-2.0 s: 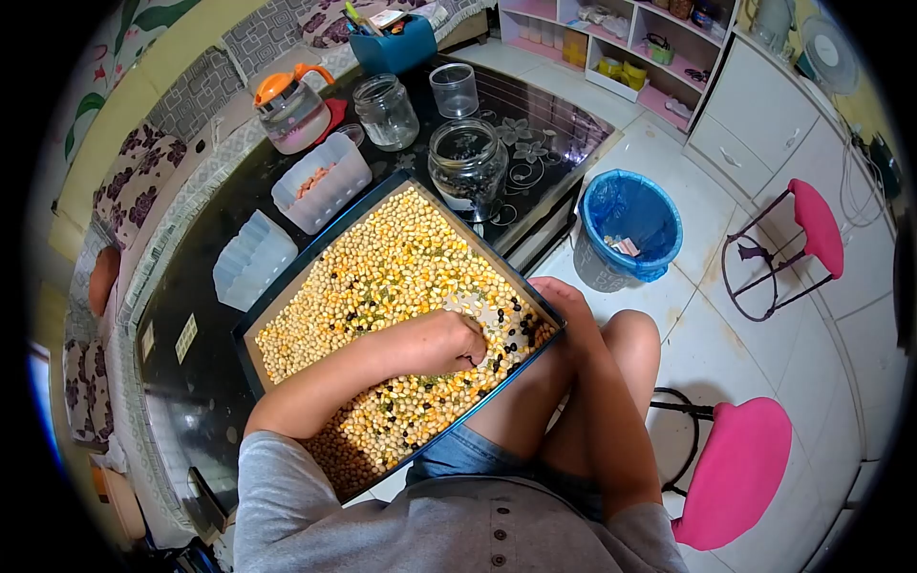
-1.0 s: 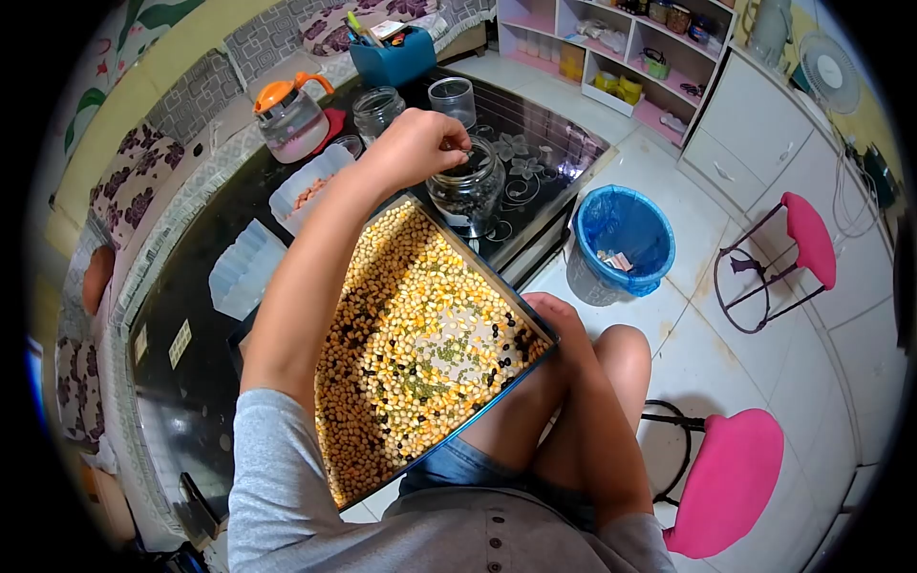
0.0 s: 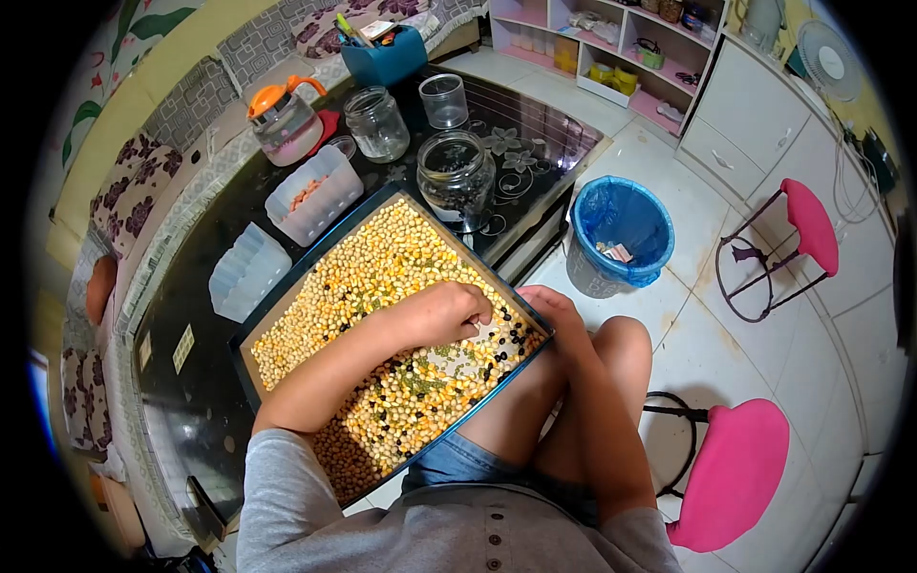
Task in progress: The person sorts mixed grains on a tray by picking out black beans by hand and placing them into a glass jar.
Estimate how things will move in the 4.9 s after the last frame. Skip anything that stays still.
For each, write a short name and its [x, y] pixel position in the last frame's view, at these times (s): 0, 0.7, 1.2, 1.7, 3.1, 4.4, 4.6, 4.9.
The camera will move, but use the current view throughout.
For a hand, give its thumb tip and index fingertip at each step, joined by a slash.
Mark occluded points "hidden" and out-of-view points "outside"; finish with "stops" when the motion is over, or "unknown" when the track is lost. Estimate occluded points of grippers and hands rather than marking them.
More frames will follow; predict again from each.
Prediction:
left hand: [472, 333]/[482, 320] [478, 342]/[485, 333] [473, 341]/[482, 333] [466, 338]/[473, 332] [495, 294]/[498, 286] [483, 311]/[486, 290] [474, 312]/[475, 294] [481, 310]/[487, 291]

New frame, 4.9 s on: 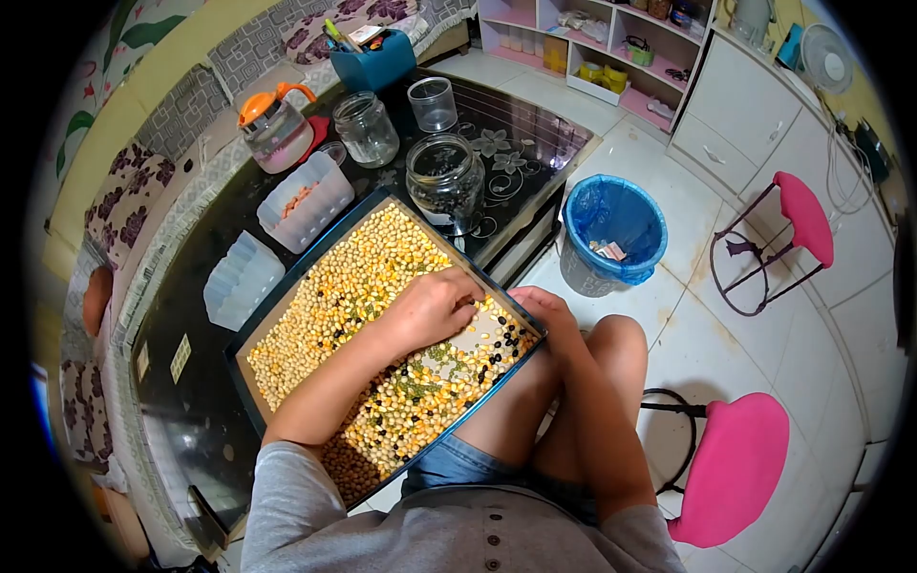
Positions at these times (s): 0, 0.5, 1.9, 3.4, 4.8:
left hand: [473, 313]/[479, 294] [481, 332]/[487, 321] [489, 339]/[498, 331] [493, 350]/[499, 342] [465, 274]/[466, 269]

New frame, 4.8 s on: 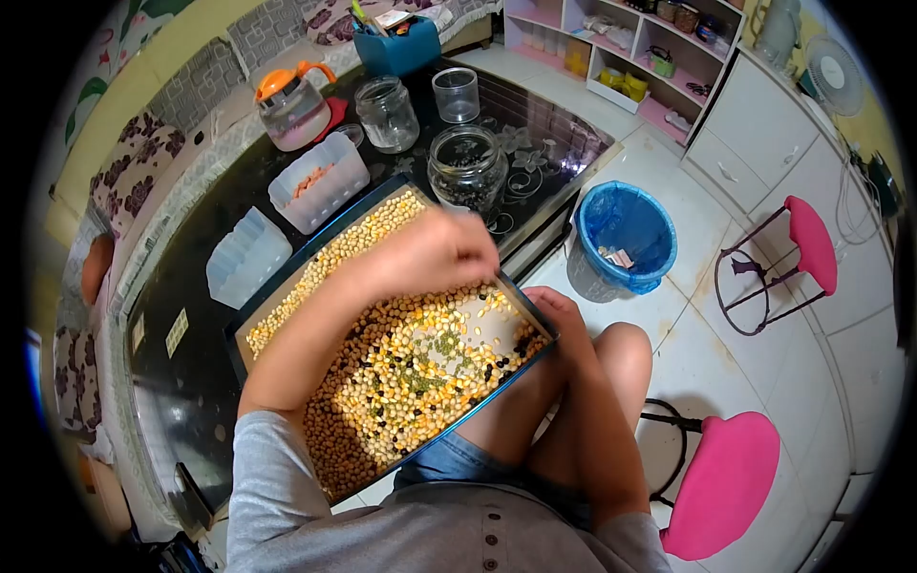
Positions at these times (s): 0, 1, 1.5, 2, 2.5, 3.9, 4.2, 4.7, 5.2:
left hand: [484, 270]/[485, 264] [473, 302]/[483, 289] [473, 309]/[483, 299] [479, 316]/[485, 306] [453, 191]/[454, 187] [456, 354]/[459, 349] [468, 356]/[473, 353] [463, 367]/[463, 359] [460, 249]/[464, 246]

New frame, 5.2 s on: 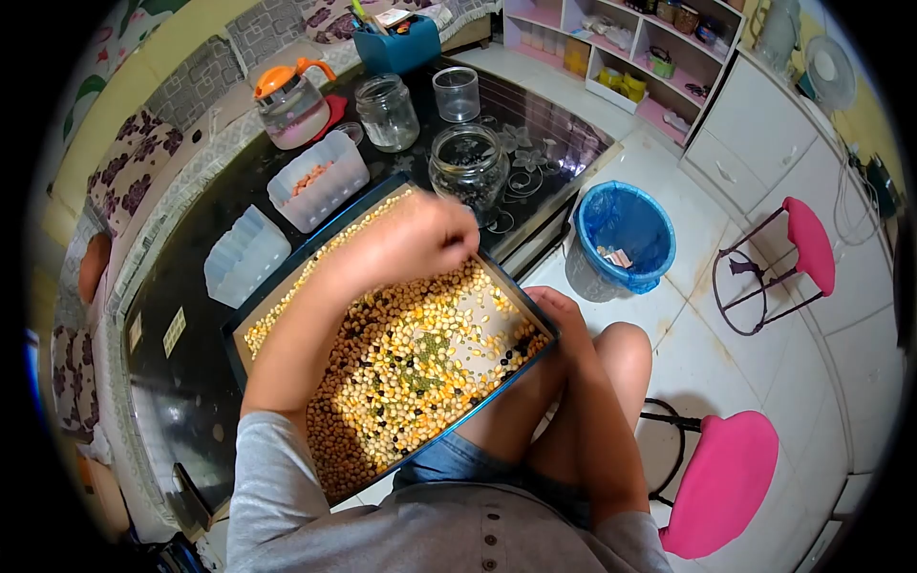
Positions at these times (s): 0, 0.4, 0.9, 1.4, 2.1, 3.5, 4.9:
left hand: [462, 248]/[466, 245] [454, 144]/[461, 133] [499, 362]/[508, 353] [486, 357]/[490, 351] [493, 333]/[495, 325] [491, 343]/[504, 336] [505, 356]/[515, 349]

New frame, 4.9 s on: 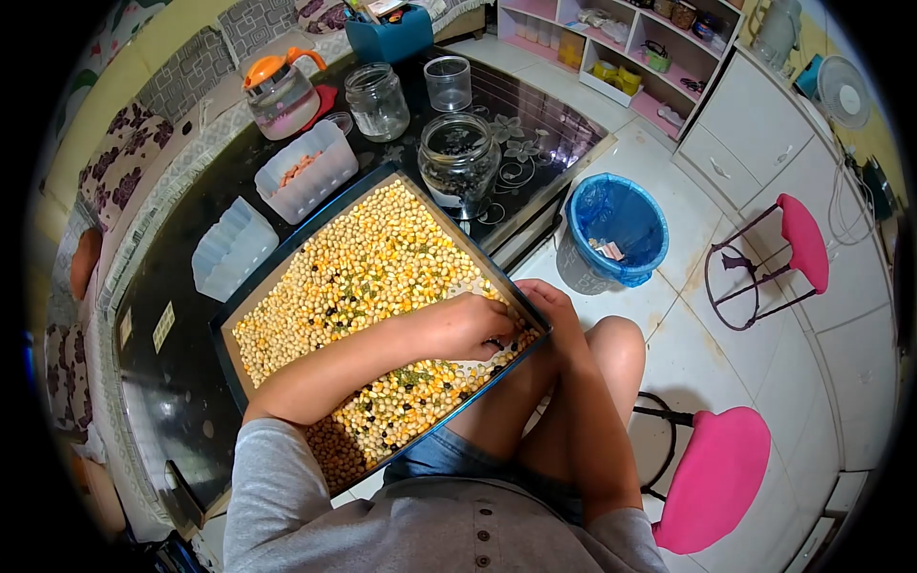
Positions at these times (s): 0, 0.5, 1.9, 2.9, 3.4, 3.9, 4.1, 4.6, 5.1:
left hand: [496, 350]/[505, 342] [455, 151]/[457, 142] [499, 332]/[499, 323] [468, 259]/[473, 255] [439, 142]/[442, 138] [471, 362]/[484, 358] [483, 376]/[497, 368] [482, 375]/[493, 364] [480, 372]/[482, 368]
right hand: [521, 288]/[508, 290] [520, 289]/[506, 289] [529, 288]/[515, 285] [521, 281]/[508, 266] [528, 284]/[516, 272] [533, 291]/[521, 285] [535, 295]/[519, 289] [524, 287]/[503, 282] [521, 289]/[501, 282]

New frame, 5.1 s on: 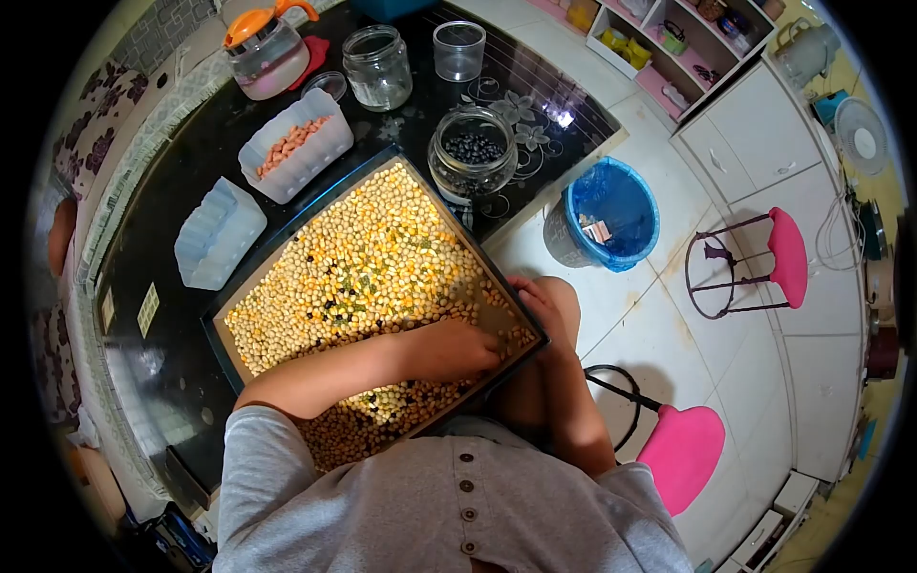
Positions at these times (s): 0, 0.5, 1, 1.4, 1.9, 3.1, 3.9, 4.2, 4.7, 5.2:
left hand: [480, 372]/[481, 367] [472, 362]/[474, 354] [461, 145]/[470, 132] [412, 181]/[422, 165] [377, 344]/[384, 331] [329, 302]/[332, 293] [330, 307]/[332, 300] [344, 327]/[346, 316] [362, 283]/[362, 269] [456, 142]/[464, 125]

